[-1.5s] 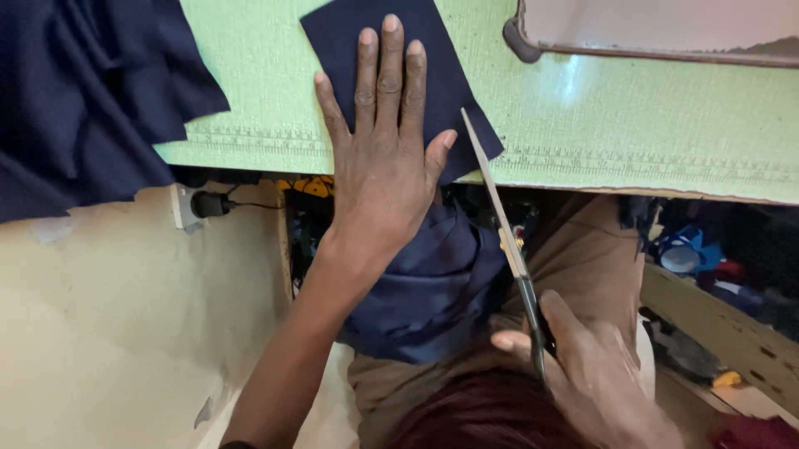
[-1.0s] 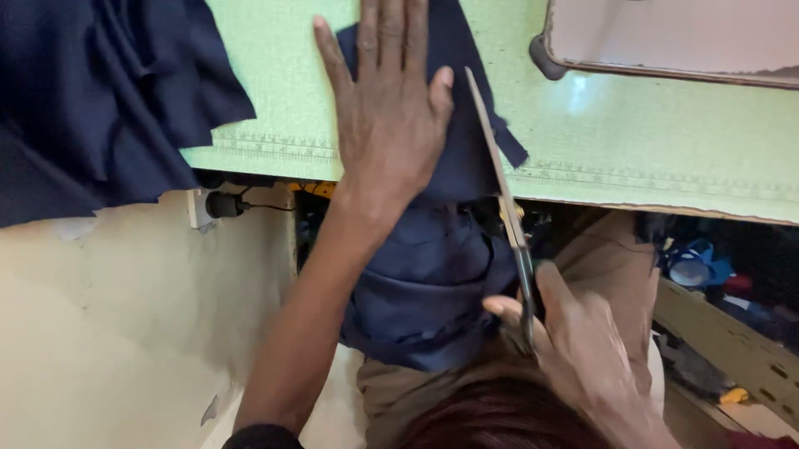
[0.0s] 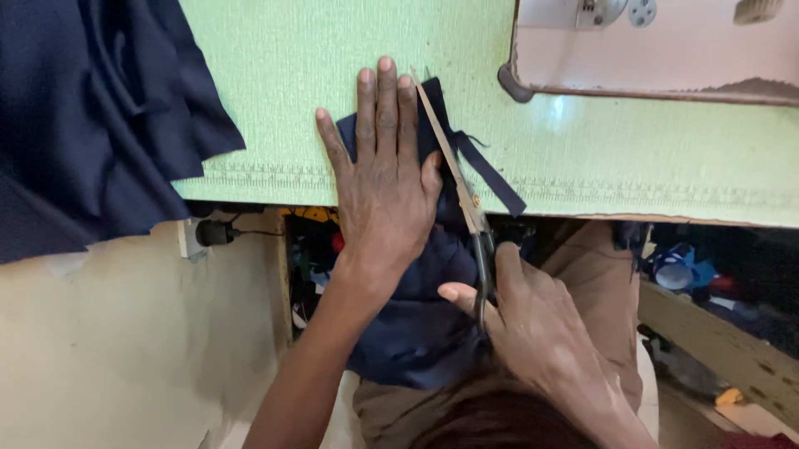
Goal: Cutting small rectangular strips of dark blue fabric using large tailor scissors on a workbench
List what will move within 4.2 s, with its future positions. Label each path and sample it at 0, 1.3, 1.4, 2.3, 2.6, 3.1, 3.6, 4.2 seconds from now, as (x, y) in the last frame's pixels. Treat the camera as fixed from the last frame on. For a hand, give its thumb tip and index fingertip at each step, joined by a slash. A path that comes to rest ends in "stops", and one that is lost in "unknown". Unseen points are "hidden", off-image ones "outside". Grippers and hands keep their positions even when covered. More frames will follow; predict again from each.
large tailor scissors with black handles: (473, 215) (551, 216) (537, 213) outside outside stops
folded dark blue fabric strip: (406, 162) (436, 160) (442, 163) (419, 112) (409, 91) outside hidden hidden
left hand: (438, 142)/(407, 79) (447, 103)/(444, 104) (449, 106)/(450, 99) unknown
right hand: (446, 291)/(500, 284) (539, 303)/(584, 272) (528, 302)/(579, 270) (754, 172)/(785, 150) (458, 220)/(465, 180) outside (493, 23)/(514, 36) (456, 338)/(459, 314)

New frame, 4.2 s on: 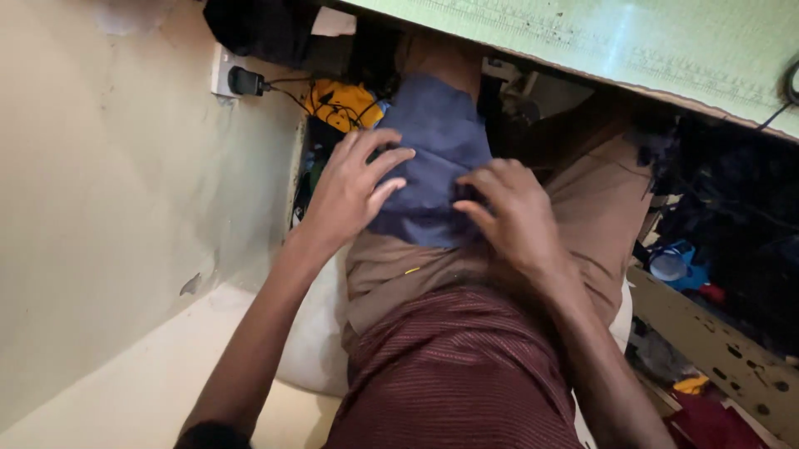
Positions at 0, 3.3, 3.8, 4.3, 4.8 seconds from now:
right hand: (458, 204)/(467, 180) (518, 25)/(539, 23) (527, 9)/(546, 19) (514, 20)/outside (509, 91)/(545, 13)

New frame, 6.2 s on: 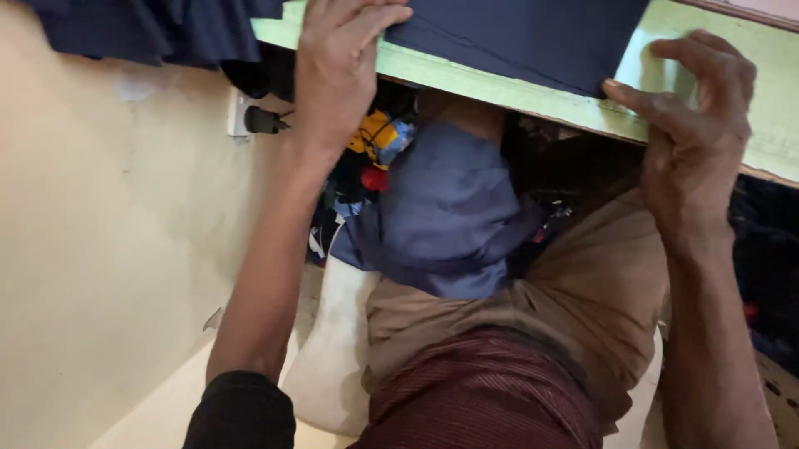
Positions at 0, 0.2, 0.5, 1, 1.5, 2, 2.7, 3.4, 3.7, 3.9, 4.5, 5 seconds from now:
large tailor scissors with black handles: hidden hidden hidden outside (675, 245) (542, 204) (542, 162) (590, 170) (639, 243) (604, 245) (562, 199) (562, 204)
folded dark blue fabric strip: (512, 35) (518, 32) (522, 31) (623, 56) (611, 54) (601, 42) (599, 32) (642, 28) (641, 63) (532, 16) (525, 3) (527, 5)
left hand: (380, 21)/(407, 6) (385, 25)/(409, 10) (414, 25)/(409, 32) (547, 94)/(542, 101) (534, 92)/(534, 101) (539, 89)/(535, 93) (535, 86)/(529, 91) (531, 97)/(538, 84) (617, 89)/(681, 1) (537, 42)/outside (558, 36)/outside (553, 38)/outside
right hand: (665, 84)/(607, 82) (668, 87)/(611, 81) (663, 83)/(609, 83) outside (633, 315)/(603, 342) (519, 280)/(520, 288) (516, 230)/(530, 261) (564, 246)/(555, 278) (604, 308)/(585, 330) (580, 314)/(561, 333) (518, 281)/(576, 271) (522, 283)/(574, 296)

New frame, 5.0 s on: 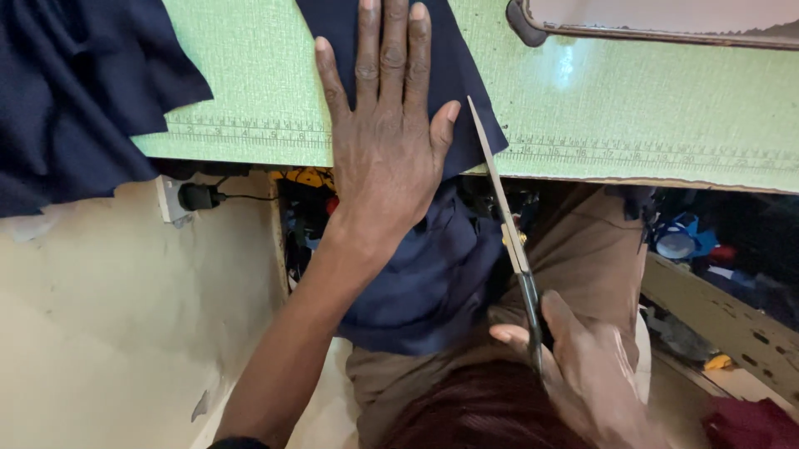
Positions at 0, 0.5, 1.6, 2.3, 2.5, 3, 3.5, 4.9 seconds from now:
large tailor scissors with black handles: (516, 249) (503, 207) (481, 164) (631, 247) (578, 224) (594, 161) outside outside
folded dark blue fabric strip: (424, 75) (420, 74) (410, 110) (432, 109) (452, 101) (460, 108) (434, 59) hidden
left hand: (465, 89)/(423, 16) (433, 25)/outside (435, 89)/(409, 9) (437, 20)/(429, 3) (446, 14)/(449, 14) (466, 41)/outside (396, 3)/outside unknown
right hand: (495, 333)/(550, 333) (477, 288)/(533, 283) (447, 257)/(511, 256) (564, 306)/(543, 327) (538, 310)/(576, 287) (557, 252)/(615, 232) (762, 152)/(782, 149) (485, 96)/(482, 112)

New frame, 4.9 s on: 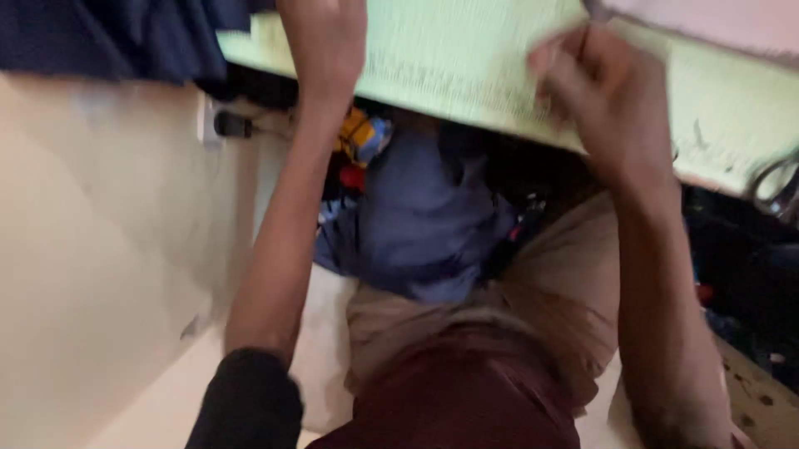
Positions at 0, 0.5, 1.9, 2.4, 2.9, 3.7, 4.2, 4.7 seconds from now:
folded dark blue fabric strip: hidden hidden (399, 190) (485, 160) (492, 167) outside outside outside
right hand: (540, 61)/(533, 77) (457, 272)/(467, 259) (545, 275)/(585, 299) (504, 301)/(508, 311) (506, 283)/(518, 236) (504, 137)/(522, 116) (503, 114)/(524, 85) (501, 107)/(529, 78)

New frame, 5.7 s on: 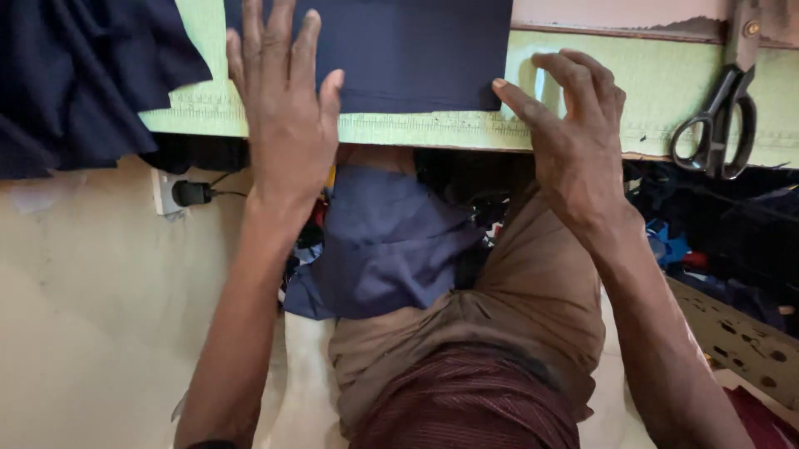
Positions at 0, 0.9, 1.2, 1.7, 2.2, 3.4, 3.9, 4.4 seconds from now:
large tailor scissors with black handles: (737, 69) (737, 69) hidden hidden hidden (447, 214) (434, 185) (409, 150)
folded dark blue fabric strip: (387, 52) (372, 83) (377, 75) (374, 73) (454, 79) (453, 81) (448, 74) (439, 73)
left hand: (339, 71)/(316, 19) (265, 92)/(287, 78) (260, 97)/(287, 80) (288, 105)/(285, 93) (401, 125)/(400, 127) (420, 128)/(414, 128) (417, 129)/(409, 125) (407, 130)/(403, 127)
right hand: (527, 107)/(496, 89) (509, 102)/(473, 109) (535, 108)/(477, 103) (516, 103)/(474, 108) (661, 98)/(651, 83) (450, 296)/(456, 292) (445, 256)/(444, 268) (429, 221)/(436, 248)

